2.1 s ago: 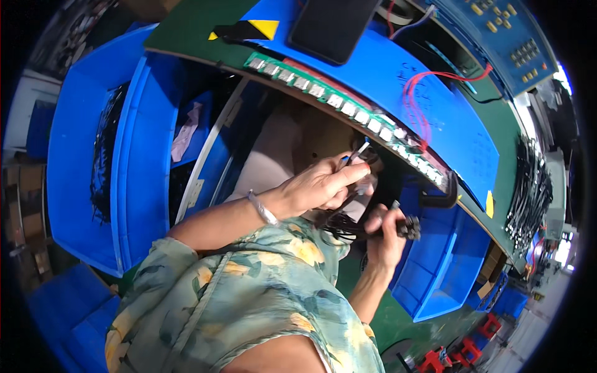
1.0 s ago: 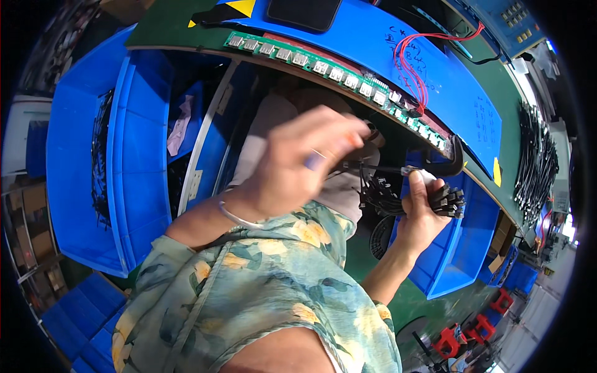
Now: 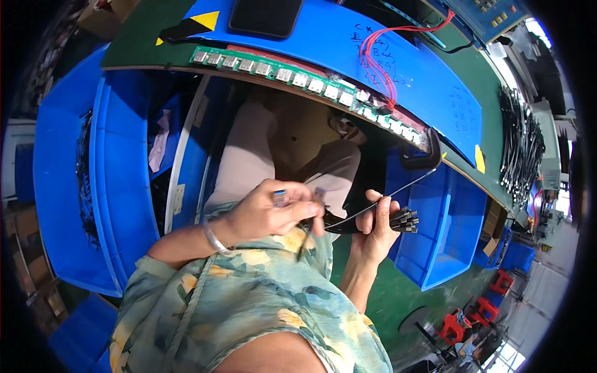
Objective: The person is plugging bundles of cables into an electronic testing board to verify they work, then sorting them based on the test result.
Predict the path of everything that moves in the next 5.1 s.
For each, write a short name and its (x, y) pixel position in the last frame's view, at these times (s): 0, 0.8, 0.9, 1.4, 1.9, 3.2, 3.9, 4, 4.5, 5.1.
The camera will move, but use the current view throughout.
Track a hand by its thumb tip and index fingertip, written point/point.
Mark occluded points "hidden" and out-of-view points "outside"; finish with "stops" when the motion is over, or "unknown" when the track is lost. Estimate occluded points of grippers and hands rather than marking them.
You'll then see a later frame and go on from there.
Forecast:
bundle of black USB cables: (378, 222) (367, 189) (365, 186) (375, 169) (383, 164) (351, 225) (388, 216) (382, 216) (367, 185) (374, 177)
black USB cable: (306, 238) (314, 195) (315, 189) (320, 162) (327, 160) (338, 168) (346, 207) (341, 203) (322, 226) (326, 217)
left hand: (312, 206)/(315, 216) (332, 136)/(334, 144) (338, 127)/(339, 135) (341, 112)/(343, 121) (341, 114)/(345, 120) (354, 147)/(371, 147) (291, 170)/(301, 165) (287, 168)/(289, 154) (332, 133)/(345, 145) (343, 114)/(353, 131)
right hand: (391, 200)/(384, 204) (377, 164)/(369, 172) (376, 160)/(367, 169) (377, 143)/(369, 152) (377, 136)/(370, 145) (346, 209)/(352, 212) (420, 203)/(412, 203) (410, 199)/(401, 207) (373, 164)/(369, 173) (378, 153)/(375, 166)

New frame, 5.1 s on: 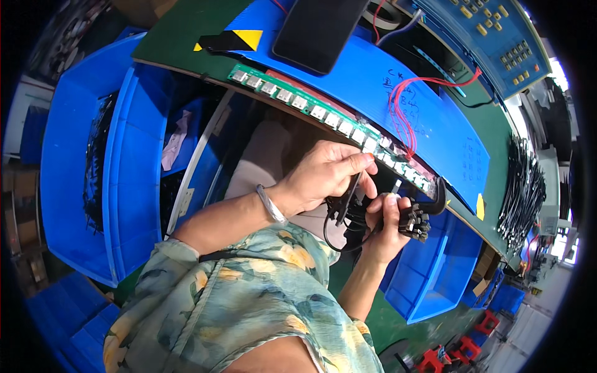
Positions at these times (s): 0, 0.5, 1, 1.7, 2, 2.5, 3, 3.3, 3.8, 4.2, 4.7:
bundle of black USB cables: (382, 217) (387, 205) (391, 205) (392, 201) (394, 200) (397, 206) (469, 282) (532, 253) (570, 188) (526, 192) (535, 203)
black USB cable: (334, 248) (333, 242) (335, 243) (333, 242) (336, 243) (345, 254) (449, 296) hidden hidden hidden hidden
left hand: (366, 157)/(372, 174) (364, 156)/(373, 170) (365, 155)/(374, 169) (365, 156)/(374, 170) (365, 156)/(373, 171) (362, 172)/(366, 185) (400, 243)/(411, 226) (444, 214)/(461, 196) (439, 201)/(458, 181) (437, 198)/(458, 180) (439, 194)/(450, 181)
right hand: (390, 196)/(386, 207) (387, 184)/(384, 196) (393, 180)/(382, 185) (386, 176)/(391, 192) (389, 172)/(391, 187) (383, 188)/(383, 199) (513, 288)/(509, 285) unknown

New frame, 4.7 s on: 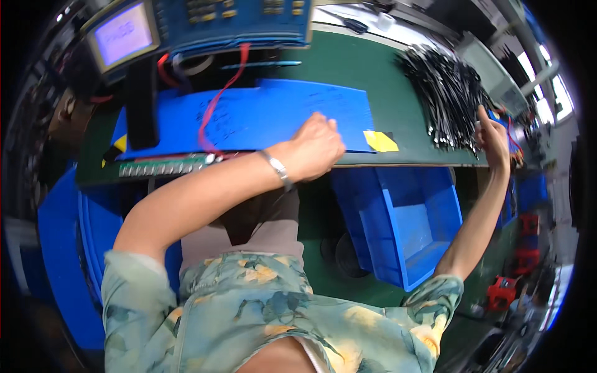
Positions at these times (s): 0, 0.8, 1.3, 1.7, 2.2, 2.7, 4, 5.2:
large bundle of black USB cables: hidden hidden hidden hidden hidden (95, 238) (95, 231) (41, 251)
left hand: (323, 163)/(326, 145) (112, 275)/(115, 266) (101, 284)/(100, 280) (105, 273)/(104, 271) (105, 249)/(101, 241) (104, 235)/(101, 229) (110, 236)/(105, 222) (23, 247)/(21, 249)

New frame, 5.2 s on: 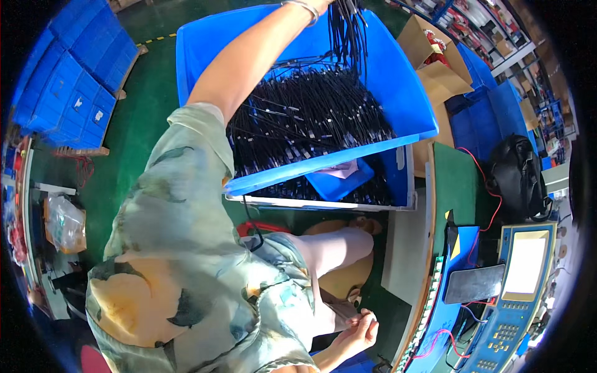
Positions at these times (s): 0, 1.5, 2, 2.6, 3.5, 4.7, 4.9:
large bundle of black USB cables: (347, 23) (463, 190) (463, 197) (465, 191) (469, 195) stops
small bundle of black USB cables: hidden hidden hidden (458, 221) (487, 127) (398, 294) (392, 310)
left hand: outside (462, 236)/(475, 237) (455, 232)/(470, 230) (456, 230)/(463, 229) (499, 137)/(510, 132) (411, 316)/(395, 316) (397, 331)/(381, 331)
right hand: (371, 316)/(365, 315) (353, 314)/(348, 314) (349, 310)/(346, 308) (344, 308)/(339, 305) (349, 304)/(346, 300) (452, 348)/(467, 319) (450, 332)/(446, 292)

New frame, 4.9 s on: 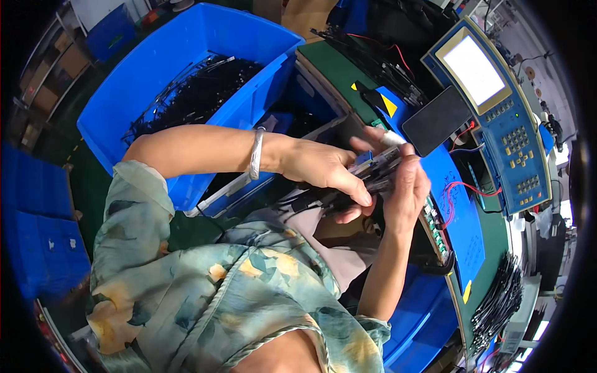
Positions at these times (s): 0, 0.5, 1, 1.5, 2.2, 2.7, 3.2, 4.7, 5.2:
small bundle of black USB cables: (340, 186) (317, 191) (319, 203) (355, 245) (356, 210) (365, 222) (374, 230) (386, 222) (388, 219)
black USB cable: hidden hidden hidden hidden (363, 241) (358, 260) (358, 259) (386, 272) (371, 273)
left hand: (368, 204)/(357, 217) (361, 187)/(354, 200) (367, 198)/(361, 211) (406, 258)/(399, 258) (388, 208)/(385, 213) (398, 225)/(393, 230) (405, 236)/(400, 236) (419, 219)/(416, 222) (419, 217)/(415, 219)
right hand: (422, 162)/(386, 134) (398, 326)/(411, 285) (389, 338)/(455, 269) (431, 236)/(438, 220) (417, 229)/(415, 224) (395, 236)/(391, 231) (379, 250)/(381, 247) (401, 318)/(401, 314) (422, 277)/(417, 276)

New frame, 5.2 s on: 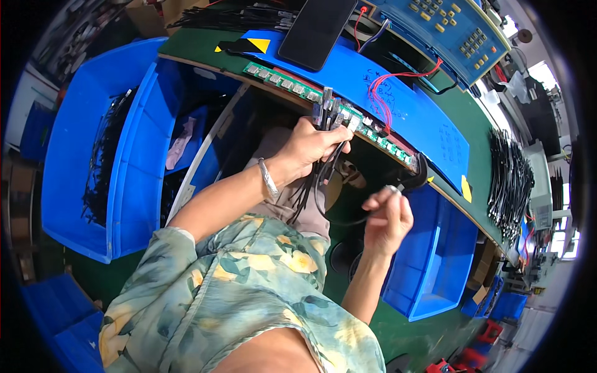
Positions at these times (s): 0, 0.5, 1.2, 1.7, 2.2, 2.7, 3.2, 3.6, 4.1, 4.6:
small bundle of black USB cables: (317, 154) (317, 152) (318, 151) (318, 148) (309, 163) (299, 162) (310, 172) (305, 173) (312, 164) (319, 155)
black USB cable: (328, 219) (332, 206) (330, 209) (335, 211) (319, 241) (330, 183) hidden hidden hidden hidden
black USB cable: hidden hidden hidden hidden hidden hidden (336, 192) (360, 206) (348, 216) (332, 209)
left hand: (351, 133)/(350, 138) (352, 133)/(350, 138) (350, 134)/(349, 140) (352, 136)/(349, 142) (343, 150)/(345, 153) (334, 161)/(342, 158) (340, 146)/(340, 155) (343, 155)/(343, 162) (348, 145)/(345, 154) (351, 137)/(352, 144)
right hand: (393, 197)/(386, 199) (375, 158)/(371, 161) (378, 155)/(369, 153) (383, 156)/(376, 155) (325, 236)/(329, 240) (371, 172)/(376, 167) (327, 212)/(323, 217) (427, 214)/(415, 206) (418, 195)/(406, 202) (377, 158)/(367, 166)

